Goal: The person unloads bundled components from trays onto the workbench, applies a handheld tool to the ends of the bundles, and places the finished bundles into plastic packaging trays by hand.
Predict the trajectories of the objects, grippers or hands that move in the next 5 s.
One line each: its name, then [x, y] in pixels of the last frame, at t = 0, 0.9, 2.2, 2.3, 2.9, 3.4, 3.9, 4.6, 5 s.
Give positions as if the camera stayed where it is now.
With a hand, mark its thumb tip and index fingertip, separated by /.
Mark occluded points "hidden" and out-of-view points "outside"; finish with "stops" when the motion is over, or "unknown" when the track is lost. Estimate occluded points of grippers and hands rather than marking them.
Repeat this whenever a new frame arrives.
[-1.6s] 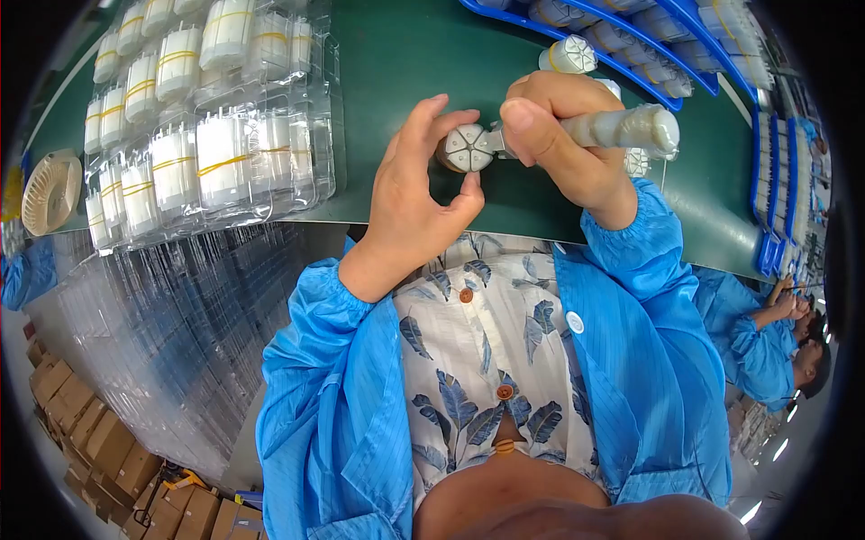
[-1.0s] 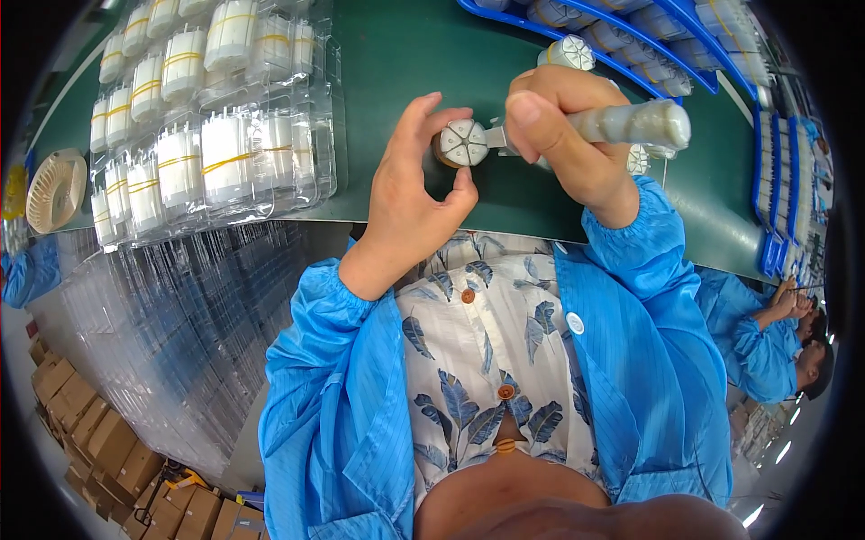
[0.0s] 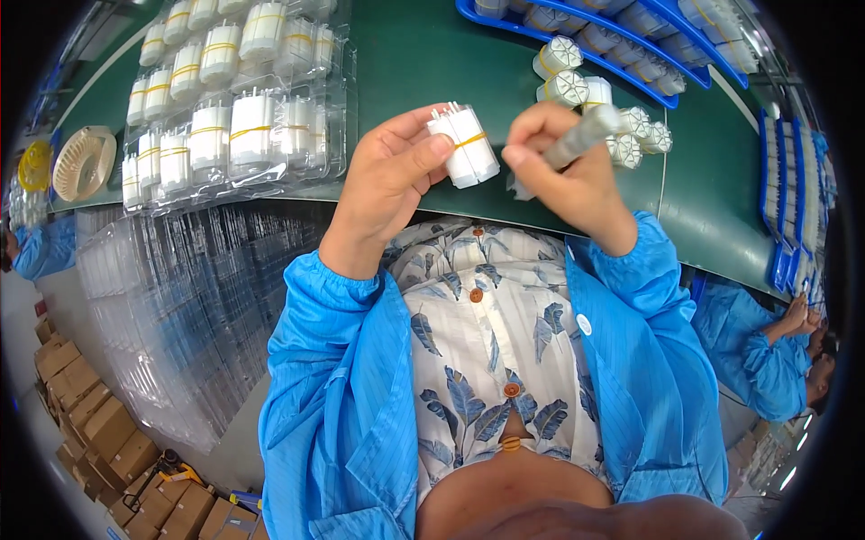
grey handheld tool: [565, 148] [548, 194] [610, 159] [605, 154] [585, 143] [630, 143] [620, 138] [600, 134] [605, 124]
white bundle with yellow band: [464, 146] outside hidden hidden hidden hidden hidden hidden hidden
white bundle with yellow band: [562, 90] [562, 90] [489, 150] [488, 149] [485, 150] [497, 152] [506, 148] [500, 143] [504, 137]
left hand: [443, 135]/[460, 108] outside [493, 181]/[495, 125] [495, 178]/[487, 113] [498, 184]/[487, 120] [499, 173]/[507, 124] [510, 179]/[503, 118] [501, 171]/[493, 116] [497, 169]/[498, 116]
right hand: [504, 153]/[514, 153] [497, 199]/[505, 194] [539, 128]/[558, 151] [530, 120]/[548, 145] [512, 125]/[530, 146] [608, 110]/[601, 144] [545, 105]/[568, 143] [521, 108]/[546, 139] [530, 98]/[555, 131]

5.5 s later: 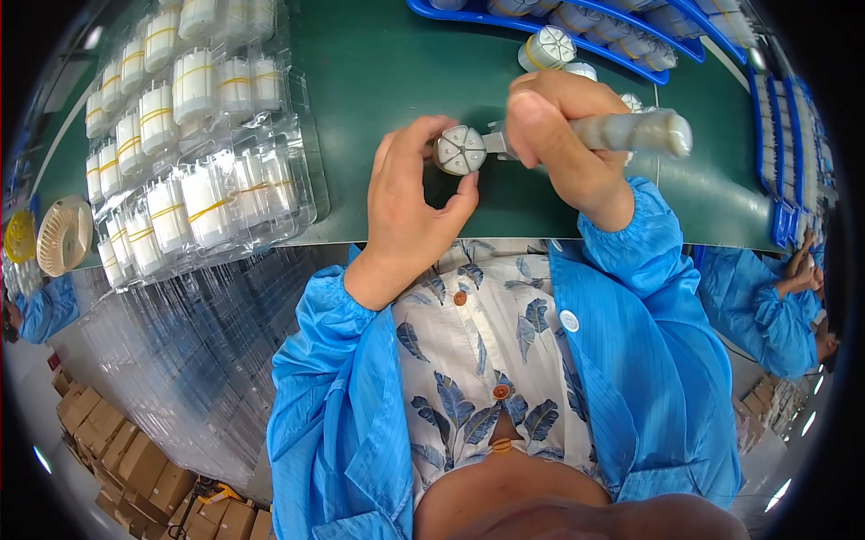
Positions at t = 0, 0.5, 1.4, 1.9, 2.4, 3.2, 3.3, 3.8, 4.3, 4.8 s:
grey handheld tool: [592, 134] [571, 131] [579, 119] [562, 113] [529, 166] [548, 219] [547, 226] [653, 248] [603, 167] [595, 164]
white bundle with yellow band: [458, 150] [456, 151] [450, 146] [450, 150] [426, 176] outside outside hidden hidden hidden
white bundle with yellow band: hidden hidden hidden hidden [583, 140] [583, 140] [583, 140] [547, 140] [485, 163] [485, 164]
left hand: [468, 176]/[445, 117] [461, 173]/[434, 109] [455, 173]/[422, 103] [462, 178]/[444, 120] [425, 173]/[408, 123] [185, 39]/[168, 25] [245, 79]/[229, 50] [544, 169]/[556, 116] [489, 187]/[489, 135] [484, 186]/[483, 135]
right hand: [501, 110]/[529, 140] [476, 112]/[509, 146] [483, 101]/[514, 129] [478, 101]/[506, 135] [470, 170]/[481, 167] [486, 223]/[507, 220] [486, 231]/[510, 228] [594, 231]/[612, 238] [525, 140]/[544, 162] [526, 133]/[545, 161]

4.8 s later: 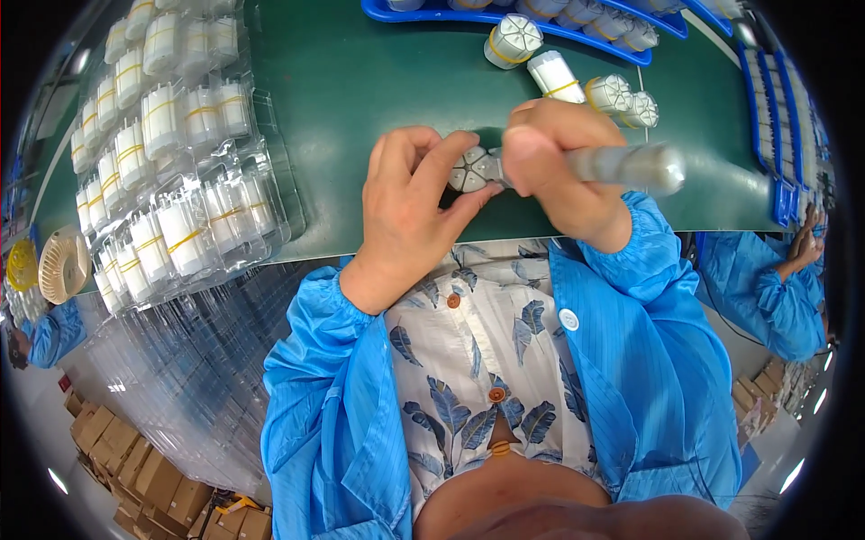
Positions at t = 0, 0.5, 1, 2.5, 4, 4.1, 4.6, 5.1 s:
grey handheld tool: [584, 165] [573, 145] [563, 138] [533, 127] [481, 208] [479, 208] [490, 301] [549, 174]
white bundle with yellow band: [469, 169] [463, 164] [454, 162] [434, 156] [59, 90] [79, 90] stops
white bundle with yellow band: [512, 40] [512, 40] [512, 40] [512, 40] [512, 40] [512, 40] [512, 40] [411, 138]
left hand: [471, 189]/[465, 137] [470, 183]/[453, 131] [462, 187]/[446, 135] [438, 187]/[405, 118] unknown
right hand: [505, 136]/[530, 164] [478, 130]/[511, 154] [463, 132]/[500, 147] [433, 129]/[471, 143] [446, 222]/[450, 206] [447, 225]/[450, 208] [428, 273]/[462, 268] [495, 162]/[516, 177]

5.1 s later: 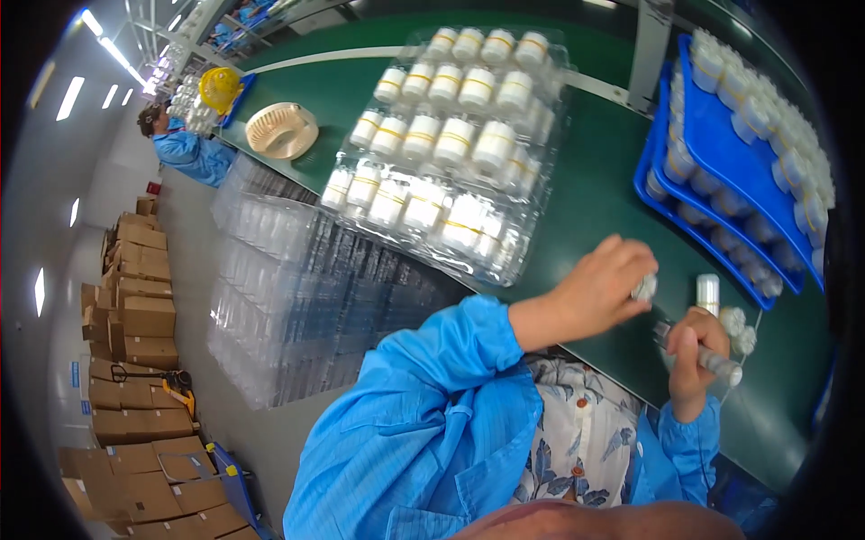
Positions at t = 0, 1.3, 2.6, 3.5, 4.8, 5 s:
grey handheld tool: [697, 351] [688, 319] [688, 313] [694, 292] [646, 336] [649, 338]
white bundle with yellow band: [643, 286] [635, 307] [631, 301] [620, 295] [401, 36] [405, 17]
left hand: [644, 310]/[658, 268] [624, 323]/[643, 286] [623, 322]/[636, 267] [613, 318]/[620, 255] [418, 24]/[395, 20] [408, 1]/[408, 9]
right hand: [677, 328]/[680, 345] [653, 296]/[661, 313] [650, 281]/[658, 299] [650, 257]/[658, 288] [616, 314]/[621, 309] [620, 316]/[624, 311]

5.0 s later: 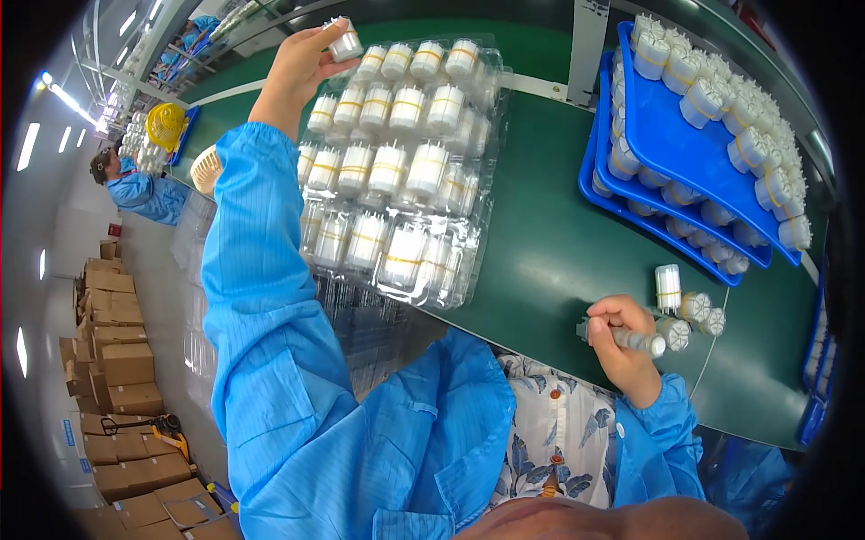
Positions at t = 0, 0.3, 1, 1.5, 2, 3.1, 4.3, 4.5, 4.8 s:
grey handheld tool: [622, 337] [626, 337] [622, 341] [662, 326] [643, 340] [624, 340] [543, 400] [415, 423] [269, 313]
white bundle with yellow band: [343, 40] [439, 96] [351, 50] [560, 314] [571, 318] [327, 48] hidden hidden [342, 76]
left hand: [346, 22]/[345, 30] [424, 66]/[455, 58] [364, 38]/[358, 30] [570, 338]/[572, 293] [578, 338]/[581, 297] [340, 49]/[314, 37] [258, 277]/[256, 276] [250, 275]/[253, 273] [233, 271]/[240, 268]
right hand: [591, 321]/[595, 315] [593, 321]/[596, 320] [594, 323]/[597, 325] [641, 304]/[635, 323] [608, 314]/[614, 329] [594, 322]/[606, 337] [500, 384]/[517, 392] [386, 405]/[382, 395] [287, 307]/[261, 285]

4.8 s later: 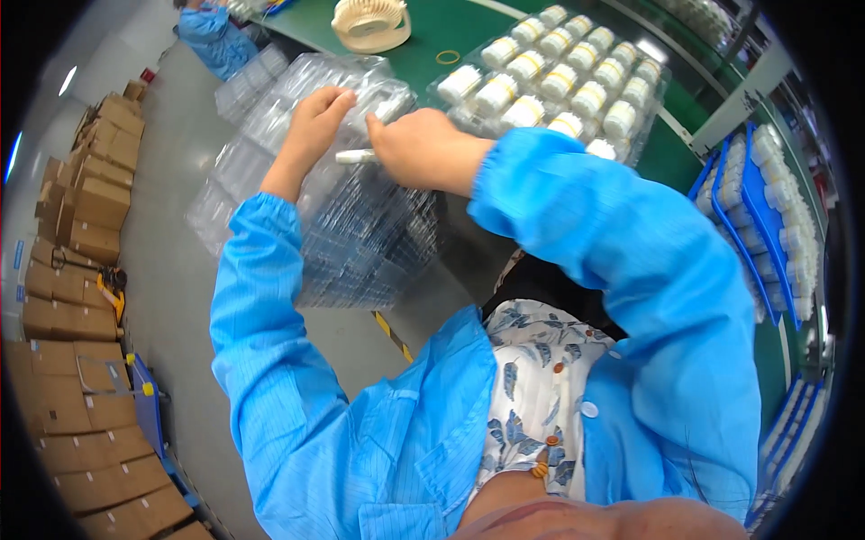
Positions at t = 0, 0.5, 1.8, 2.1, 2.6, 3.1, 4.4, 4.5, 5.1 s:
grey handheld tool: [368, 155] [408, 244] [643, 346] [651, 347] [680, 353] [668, 328] [727, 321] [725, 320] [730, 314]
white bundle with yellow band: [716, 299] [716, 299] [716, 299] [716, 299] [716, 299] [707, 306] [680, 296] stops
clear plastic packaging tray: [318, 135] outside [601, 93] [581, 100] [663, 133] stops
left hand: [348, 95]/[350, 101] outside [567, 85]/[572, 76] [551, 76]/[567, 74] [629, 86]/[643, 84] [695, 300]/[716, 303] [667, 312]/[690, 285] [668, 315]/[690, 287] [665, 307]/[687, 282]
right hand: [396, 157]/[377, 123] [454, 239]/[439, 203] [645, 335]/[652, 313] [648, 328]/[653, 311] [667, 328]/[676, 330] [666, 318]/[671, 331] [712, 289]/[710, 307] [711, 289]/[708, 307] [714, 282]/[710, 301]

